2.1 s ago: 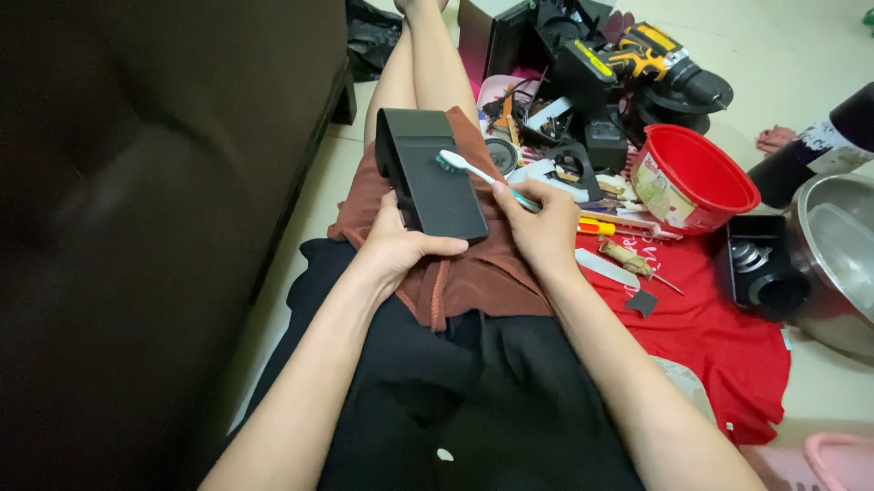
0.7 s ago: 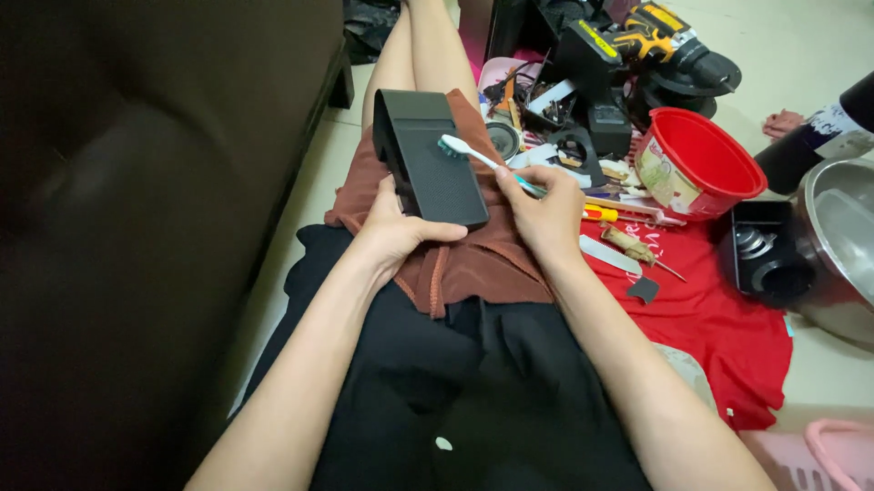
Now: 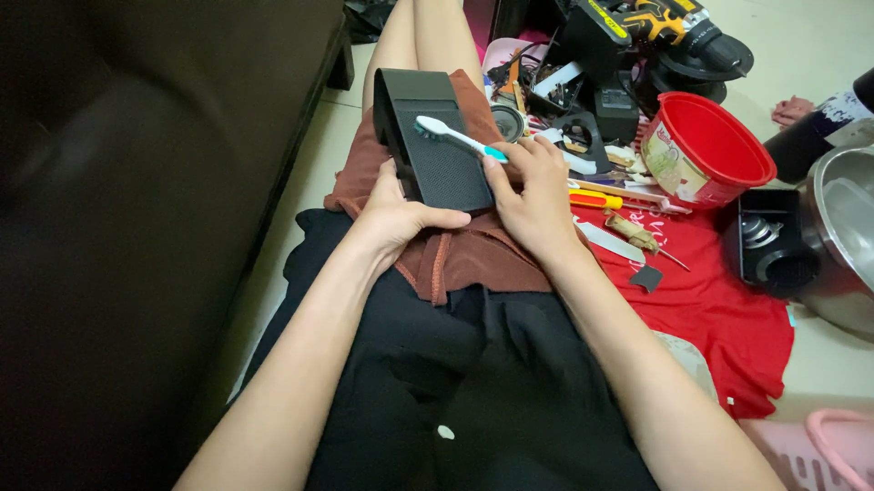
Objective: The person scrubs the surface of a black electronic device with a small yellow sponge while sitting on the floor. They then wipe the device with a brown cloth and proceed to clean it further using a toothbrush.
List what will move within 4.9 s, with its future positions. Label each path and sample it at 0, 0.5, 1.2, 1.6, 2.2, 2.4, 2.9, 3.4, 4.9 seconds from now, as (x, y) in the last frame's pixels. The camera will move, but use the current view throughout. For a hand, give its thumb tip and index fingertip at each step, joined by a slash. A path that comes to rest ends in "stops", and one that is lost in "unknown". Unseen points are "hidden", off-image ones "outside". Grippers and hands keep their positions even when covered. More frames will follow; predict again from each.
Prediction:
white and teal toothbrush: (478, 146) (481, 147) (480, 150) (483, 146) (484, 148) (490, 147) (501, 133) (564, 196) (499, 104)
left hand: (471, 225)/(414, 159) (471, 225)/(415, 157) (474, 225)/(415, 162) (474, 215)/(415, 156) (473, 219)/(413, 159) (474, 221)/(413, 159) (474, 213)/(415, 157) (468, 194)/(412, 156) (474, 223)/(419, 162)
right hand: (486, 157)/(487, 142) (482, 158)/(488, 147) (487, 154)/(487, 148) (491, 151)/(487, 148) (489, 152)/(484, 149) (492, 152)/(490, 156) (502, 144)/(515, 164) (556, 216)/(579, 238) (487, 106)/(499, 100)

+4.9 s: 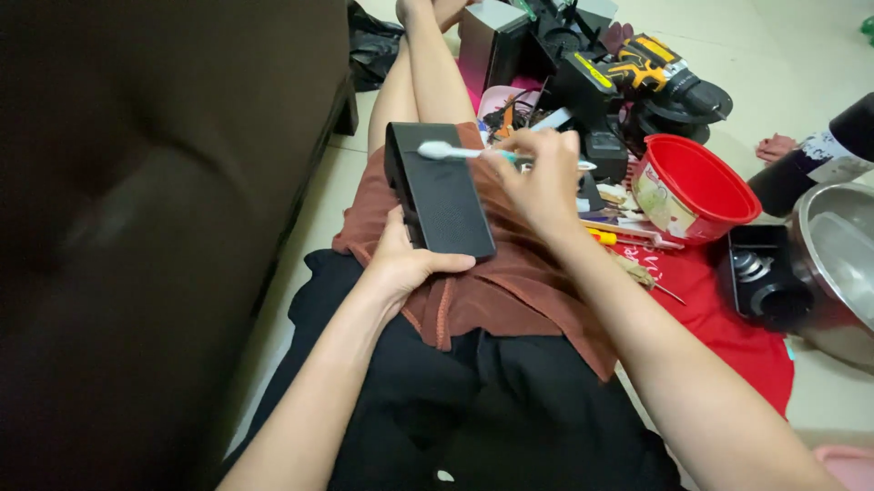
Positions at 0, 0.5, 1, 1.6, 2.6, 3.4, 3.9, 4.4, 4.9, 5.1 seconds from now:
white and teal toothbrush: (496, 155) (517, 162) (481, 204) (503, 169) (504, 213) (510, 177) (512, 143) (462, 224) (484, 206) (489, 209)
left hand: (475, 266)/(421, 209) (475, 269)/(424, 210) (473, 269)/(425, 213) (484, 250)/(402, 196) (502, 236)/(404, 122) (497, 277)/(385, 138) (476, 295)/(370, 188) (461, 277)/(398, 220) (443, 277)/(351, 195) (457, 293)/(389, 273)
right hand: (485, 158)/(495, 153) (510, 163)/(523, 164) (473, 201)/(486, 201) (494, 172)/(511, 173) (481, 222)/(498, 208) (504, 186)/(517, 177) (511, 146)/(527, 155) (478, 194)/(493, 210) (475, 213)/(507, 218) (480, 215)/(516, 226)

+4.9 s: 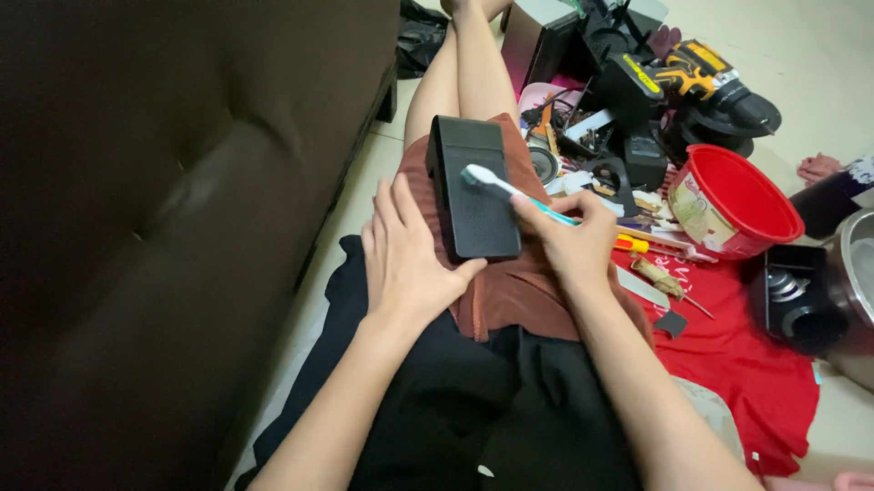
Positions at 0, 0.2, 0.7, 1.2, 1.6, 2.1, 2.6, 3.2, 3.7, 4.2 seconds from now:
white and teal toothbrush: (526, 199) (529, 202) (530, 203) (547, 198) (532, 205) (540, 234) (553, 226) (553, 230) (547, 225) (552, 239)
left hand: (480, 266)/(398, 175) (493, 283)/(425, 256) (494, 287)/(433, 266) (471, 265)/(427, 263) (474, 276)/(428, 242) (476, 261)/(439, 219) (468, 264)/(414, 217) (452, 203)/(422, 210) (432, 208)/(434, 224) (430, 208)/(435, 228)
right hand: (517, 205)/(548, 213) (521, 207)/(554, 222) (520, 207)/(554, 220) (550, 194)/(552, 201) (529, 205)/(544, 215) (534, 238)/(549, 242) (544, 230)/(559, 233) (545, 234)/(560, 235) (539, 228)/(553, 228) (535, 238)/(564, 234)

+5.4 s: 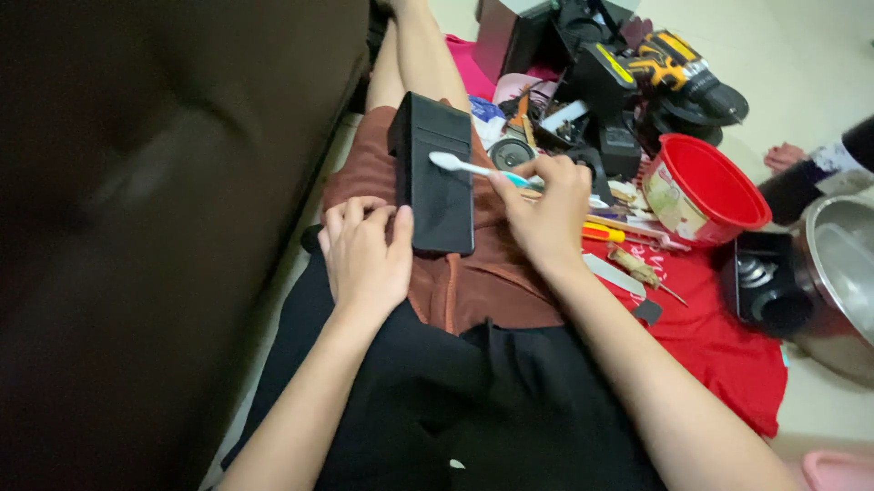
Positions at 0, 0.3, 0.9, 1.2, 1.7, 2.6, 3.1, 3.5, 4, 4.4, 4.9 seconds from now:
black speaker housing: (436, 173) (436, 173) (436, 173) (436, 173) (436, 173) (451, 176) (455, 171) (461, 170) (464, 162) (467, 162) (429, 148)
white and teal toothbrush: (503, 176) (501, 164) (506, 161) (492, 160) (482, 147) (496, 168) (497, 151) (491, 166) (509, 160) (510, 156) (501, 177)
left hand: (410, 210)/(398, 216) (411, 209)/(395, 214) (412, 207)/(396, 214) (412, 207)/(398, 214) (416, 207)/(398, 212) (411, 156)/(402, 177) (415, 157)/(405, 180) (414, 157)/(405, 181) (413, 143)/(401, 185) (418, 152)/(422, 196) (393, 135)/(385, 167)
right hand: (492, 180)/(513, 180) (492, 168)/(512, 173) (495, 164)/(510, 169) (489, 167)/(496, 161) (501, 174)/(503, 167) (498, 167)/(504, 183) (506, 166)/(504, 167) (509, 187)/(509, 178) (513, 179)/(519, 177) (511, 167)/(525, 171) (489, 177)/(511, 193)

